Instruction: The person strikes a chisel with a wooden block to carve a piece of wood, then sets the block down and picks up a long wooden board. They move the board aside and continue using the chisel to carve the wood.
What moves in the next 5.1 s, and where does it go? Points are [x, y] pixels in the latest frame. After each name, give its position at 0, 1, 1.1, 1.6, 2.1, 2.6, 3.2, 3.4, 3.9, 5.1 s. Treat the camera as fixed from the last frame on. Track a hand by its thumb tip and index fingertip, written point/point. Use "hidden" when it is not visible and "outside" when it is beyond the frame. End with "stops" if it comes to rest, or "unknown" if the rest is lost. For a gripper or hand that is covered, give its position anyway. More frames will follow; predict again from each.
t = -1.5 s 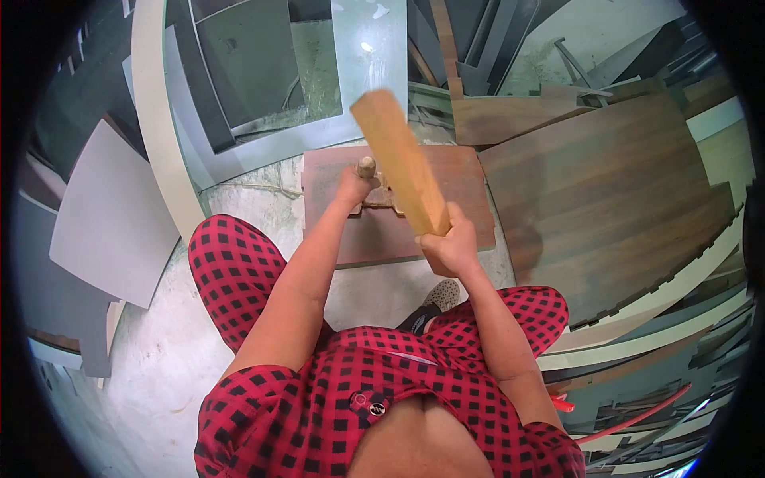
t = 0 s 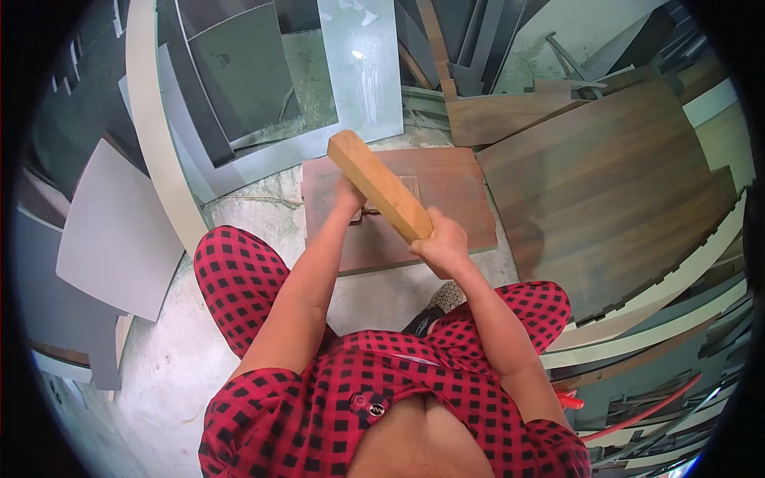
long light wooden block: [390, 198] [397, 168] [396, 166] [396, 188] [402, 196] [416, 169] [393, 161] [394, 186] [398, 185] [414, 228]
right hand: [415, 246]/[428, 222] [414, 231]/[431, 210] [412, 231]/[430, 210] [416, 238]/[433, 219] [413, 239]/[426, 222] [421, 223]/[436, 206] [411, 227]/[429, 205] [414, 237]/[432, 217] [413, 237]/[430, 218] [427, 263]/[437, 244]

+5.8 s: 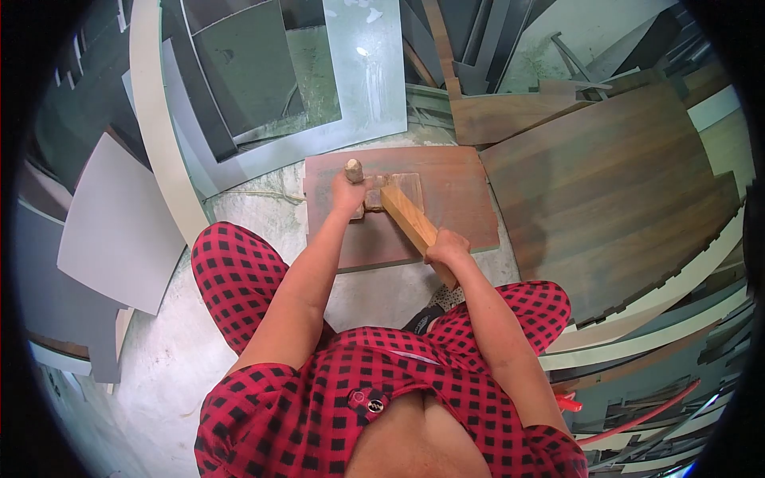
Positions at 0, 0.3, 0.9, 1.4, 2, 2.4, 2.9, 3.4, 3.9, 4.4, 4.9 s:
long light wooden block: [416, 227] [414, 221] [390, 178] [415, 150] [418, 187] [419, 178] [418, 162] [411, 150] [403, 170] [400, 186] [414, 199]
wood-handled chisel: [355, 174] [358, 176] [364, 181] [368, 176] [338, 180] [346, 172] [359, 171] [369, 173] [366, 172] [359, 175] [332, 182]
left hand: [369, 183]/[359, 179] [371, 185]/[362, 180] [378, 185]/[371, 175] [378, 190]/[371, 177] [350, 179]/[347, 174] [358, 179]/[355, 173] [371, 179]/[363, 173] [378, 185]/[373, 171] [380, 182]/[374, 171] [381, 179]/[375, 172] [343, 181]/[339, 175]
right hand: [429, 261]/[438, 242] [429, 253]/[441, 232] [418, 237]/[434, 213] [421, 223]/[441, 201] [421, 234]/[438, 219] [425, 223]/[439, 212] [424, 220]/[441, 203] [424, 223]/[443, 201] [422, 232]/[439, 211] [421, 241]/[436, 219] [423, 242]/[438, 223]

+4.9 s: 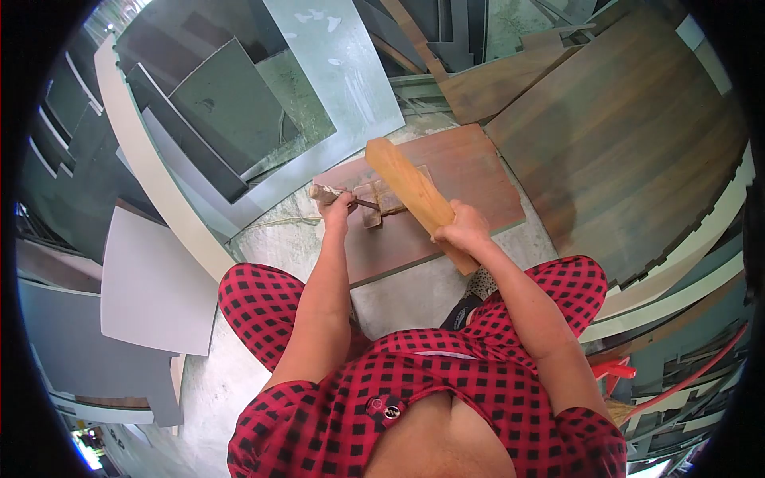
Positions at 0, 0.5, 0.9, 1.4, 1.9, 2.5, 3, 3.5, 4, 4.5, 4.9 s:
long light wooden block: [418, 197] [403, 187] [400, 186] [394, 174] [412, 181] [411, 183] [408, 180] [394, 180] [389, 168] [389, 174] [386, 173]
wood-handled chisel: [339, 197] [362, 184] [363, 186] [366, 186] [349, 190] [366, 184] [361, 185] [364, 190] stops
left hand: [349, 194]/[345, 188] [379, 187]/[373, 181] [381, 185]/[375, 179] [383, 185]/[379, 178] [364, 188]/[361, 184] [381, 190]/[374, 184] [374, 190]/[370, 187] [379, 190]/[376, 185] stops

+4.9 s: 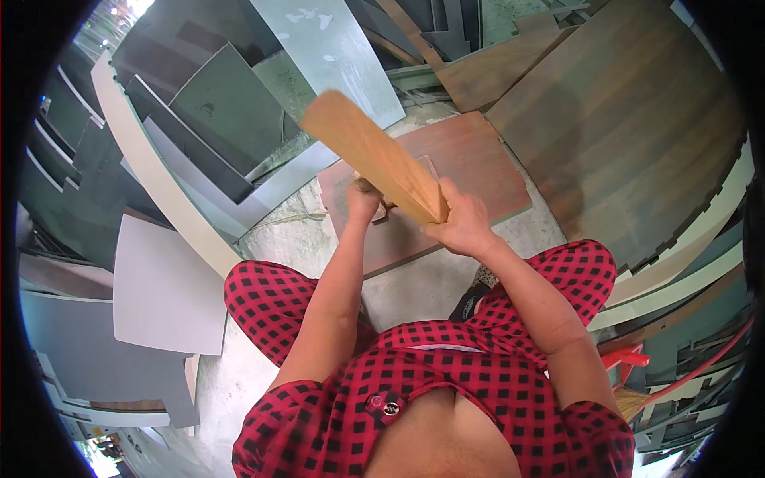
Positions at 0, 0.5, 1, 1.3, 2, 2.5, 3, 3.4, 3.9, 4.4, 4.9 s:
long light wooden block: [382, 164] [393, 187] [419, 180] [397, 155] [405, 189] [466, 194] [466, 189] [457, 192] [458, 186] stops
wood-handled chisel: [365, 185] [353, 191] [343, 197] [363, 187] [365, 186] [342, 155] [271, 146] [227, 171] [234, 163] [236, 163] [253, 149]
notched carved wood piece: [385, 208] [385, 208] [385, 208] [385, 208] [385, 208] [385, 208] [385, 208] [385, 208] [385, 208] [368, 188] [380, 205]
left hand: [380, 183]/[380, 178] [382, 185]/[383, 180] [357, 193]/[352, 189] [378, 190]/[375, 186] [382, 188]/[377, 183] [359, 148]/[351, 143] [301, 150]/[293, 141] [259, 172]/[250, 166] [264, 168]/[251, 165] [263, 170]/[250, 168] [276, 166]/[262, 159]
right hand: [429, 226]/[441, 196] [435, 231]/[442, 204] [437, 223]/[453, 202] [428, 217]/[445, 192] [437, 231]/[447, 206] [463, 213]/[475, 204] [461, 218]/[472, 209] [450, 212]/[462, 202] [418, 201]/[420, 170] [415, 205]/[415, 168] [412, 211]/[413, 175]

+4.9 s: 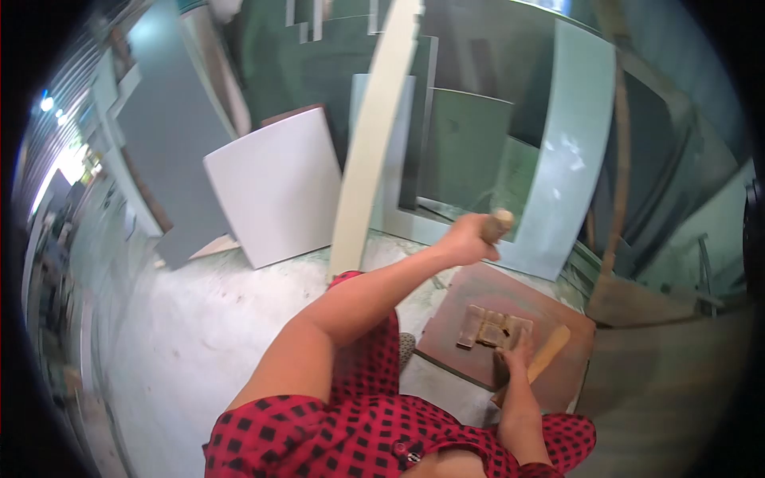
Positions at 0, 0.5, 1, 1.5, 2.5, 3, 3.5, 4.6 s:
long light wooden block: [538, 364] [533, 364] [538, 364] [532, 365] [579, 296] [582, 344] [576, 335] [542, 304]
wood-handled chisel: [495, 228] [496, 223] [500, 221] [522, 246] [504, 247] [496, 274] [495, 290] [503, 295]
left hand: [497, 257]/[492, 240] [489, 253]/[492, 229] [500, 248]/[497, 223] [513, 272]/[515, 253] [496, 279]/[497, 263] [508, 287]/[501, 280] [506, 300]/[496, 294] [508, 307]/[504, 295]
right hand: [500, 351]/[526, 329] [526, 368]/[554, 363] [514, 377]/[522, 375] [527, 373]/[526, 371] [572, 314]/[560, 304] [566, 369]/[574, 352] [553, 367]/[570, 350] [530, 364]/[554, 342]

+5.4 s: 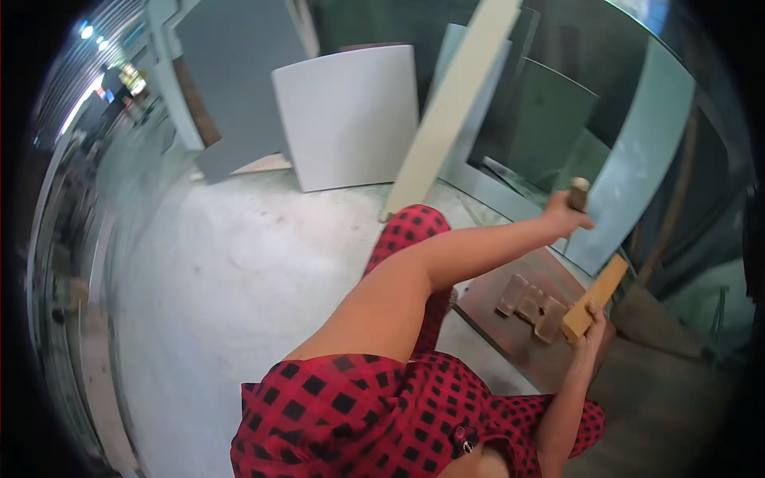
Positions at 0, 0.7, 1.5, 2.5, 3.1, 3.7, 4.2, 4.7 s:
long light wooden block: [594, 300] [572, 301] [579, 311] outside [603, 476] outside outside outside
wood-handled chisel: [576, 202] [548, 164] [551, 156] [547, 304] [515, 340] [516, 335] [517, 333] [519, 341]
left hand: [591, 224]/[581, 217] [555, 194]/[543, 179] [560, 186]/[550, 173] [535, 304]/[545, 301] [510, 346]/[524, 336] [519, 346]/[525, 328] [520, 340]/[524, 326] [518, 344]/[524, 334]
right hand: [589, 305]/[587, 299] [575, 296]/[572, 293] [589, 311]/[577, 307] outside [594, 473]/[598, 471] outside outside outside

